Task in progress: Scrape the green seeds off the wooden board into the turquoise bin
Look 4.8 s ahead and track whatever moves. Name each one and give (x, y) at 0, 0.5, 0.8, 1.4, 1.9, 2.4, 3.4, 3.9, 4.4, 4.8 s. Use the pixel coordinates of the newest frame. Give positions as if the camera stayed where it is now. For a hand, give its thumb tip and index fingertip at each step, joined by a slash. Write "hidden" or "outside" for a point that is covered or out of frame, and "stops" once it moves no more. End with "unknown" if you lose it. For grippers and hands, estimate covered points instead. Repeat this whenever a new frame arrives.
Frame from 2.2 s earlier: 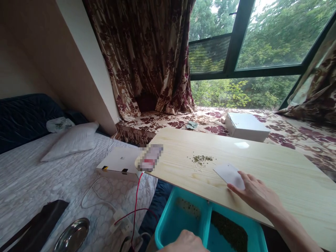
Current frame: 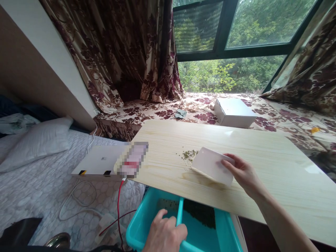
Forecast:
white plastic scraper: (213, 165) (211, 165) (213, 168) (205, 167) (212, 170) (216, 157) (215, 161) (217, 166) (213, 165) (220, 170)
turquoise two-compartment bin: (181, 223) (183, 223) (198, 229) (199, 230) (188, 227) (180, 224) stops
left hand: (183, 242)/(180, 238) (189, 250)/(180, 240) (195, 251)/(194, 248) outside/(198, 246) outside/(186, 244) outside/(179, 239) outside/(179, 237) outside/(178, 237) outside/(178, 236) outside/(177, 237)
right hand: (220, 159)/(220, 155) (218, 158)/(218, 155) (219, 160)/(219, 158) (212, 159)/(213, 156) (219, 165)/(218, 160) (224, 155)/(221, 151) (224, 157)/(223, 153) (225, 161)/(225, 157) (221, 159)/(221, 155) (229, 166)/(229, 161)

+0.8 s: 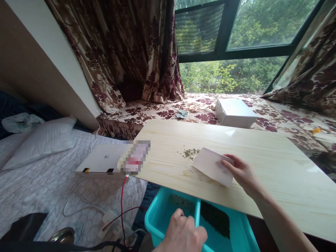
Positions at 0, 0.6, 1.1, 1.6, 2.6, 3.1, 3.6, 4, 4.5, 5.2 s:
white plastic scraper: (213, 166) (205, 165) (212, 168) (216, 155) (216, 159) (217, 164) (213, 163) (220, 168) (212, 163) (207, 185)
turquoise two-compartment bin: (198, 224) (199, 225) (189, 222) (181, 219) (181, 220) (180, 219) (180, 219) (179, 219) (178, 219) (176, 220)
left hand: (195, 245)/(195, 242) (203, 247)/(198, 240) outside/(187, 238) outside/(180, 233) (191, 251)/(180, 232) (191, 251)/(179, 232) (191, 251)/(179, 230) (190, 249)/(178, 231) (188, 249)/(177, 232) (186, 248)/(175, 234)
right hand: (219, 158)/(219, 156) (213, 157)/(213, 155) (219, 163)/(219, 159) (224, 153)/(221, 149) (224, 155)/(224, 152) (225, 158)/(225, 155) (221, 157)/(221, 153) (228, 163)/(229, 159) (219, 157)/(219, 154) (215, 176)/(212, 174)

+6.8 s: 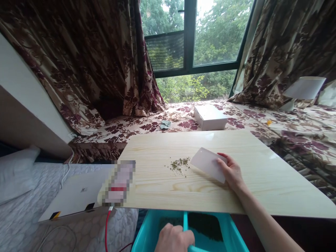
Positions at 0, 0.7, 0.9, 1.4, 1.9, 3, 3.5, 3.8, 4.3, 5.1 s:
white plastic scraper: (208, 165) (207, 166) (197, 168) (201, 171) (207, 166) (206, 164) (206, 167) (207, 168) (202, 166) (202, 170)
turquoise two-compartment bin: (186, 237) (187, 237) (187, 237) (185, 238) (185, 240) (185, 240) (184, 240) (184, 241) (177, 242) (174, 242)
left hand: (189, 247)/(190, 248) (190, 251)/(191, 250) (189, 249)/(191, 251) (186, 245)/(189, 250) (183, 247)/(187, 251) (183, 251)/(187, 251) outside/(187, 251) outside outside outside
right hand: (217, 158)/(216, 154) (213, 158)/(212, 154) (204, 160)/(202, 156) (207, 163)/(205, 158) (213, 159)/(213, 155) (212, 157)/(212, 153) (212, 160)/(211, 156) (213, 160)/(212, 156) (208, 159)/(207, 155) (208, 162)/(207, 158)

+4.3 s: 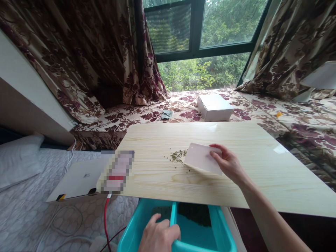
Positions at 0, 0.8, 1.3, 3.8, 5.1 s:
white plastic scraper: (203, 159) (204, 163) (196, 165) (217, 162) (215, 169)
turquoise two-compartment bin: (174, 229) (171, 229) (170, 228) (182, 223) (199, 236)
left hand: outside/(176, 241) outside/(173, 240) (179, 249)/(172, 240) (182, 236)/(184, 237) outside/(201, 249)
right hand: (211, 151)/(209, 147) (211, 155)/(210, 151) (202, 157)/(200, 154) (225, 154)/(224, 150) (220, 164)/(219, 159)

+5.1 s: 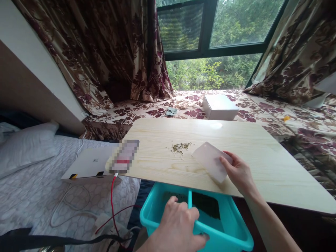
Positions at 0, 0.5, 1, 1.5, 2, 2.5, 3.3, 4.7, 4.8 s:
white plastic scraper: (212, 161) (202, 161) (186, 151) (183, 151) (202, 160) (192, 180) (181, 174) (197, 151) (198, 150)
turquoise two-compartment bin: (192, 216) (190, 213) (188, 213) (187, 213) (188, 213) (187, 212) (184, 211) (169, 208) (169, 209)
left hand: (204, 236)/(193, 225) (203, 235)/(192, 224) (200, 240)/(189, 224) (201, 242)/(189, 223) (202, 239)/(189, 224) (199, 234)/(188, 225) (196, 238)/(184, 224) (177, 229)/(169, 219) (177, 228)/(169, 219)
right hand: (217, 156)/(217, 152) (209, 157)/(209, 153) (194, 148)/(192, 144) (190, 148)/(187, 147) (209, 154)/(209, 153) (198, 168)/(196, 166) (187, 162)/(186, 161) (205, 148)/(203, 148) (206, 148)/(204, 149)

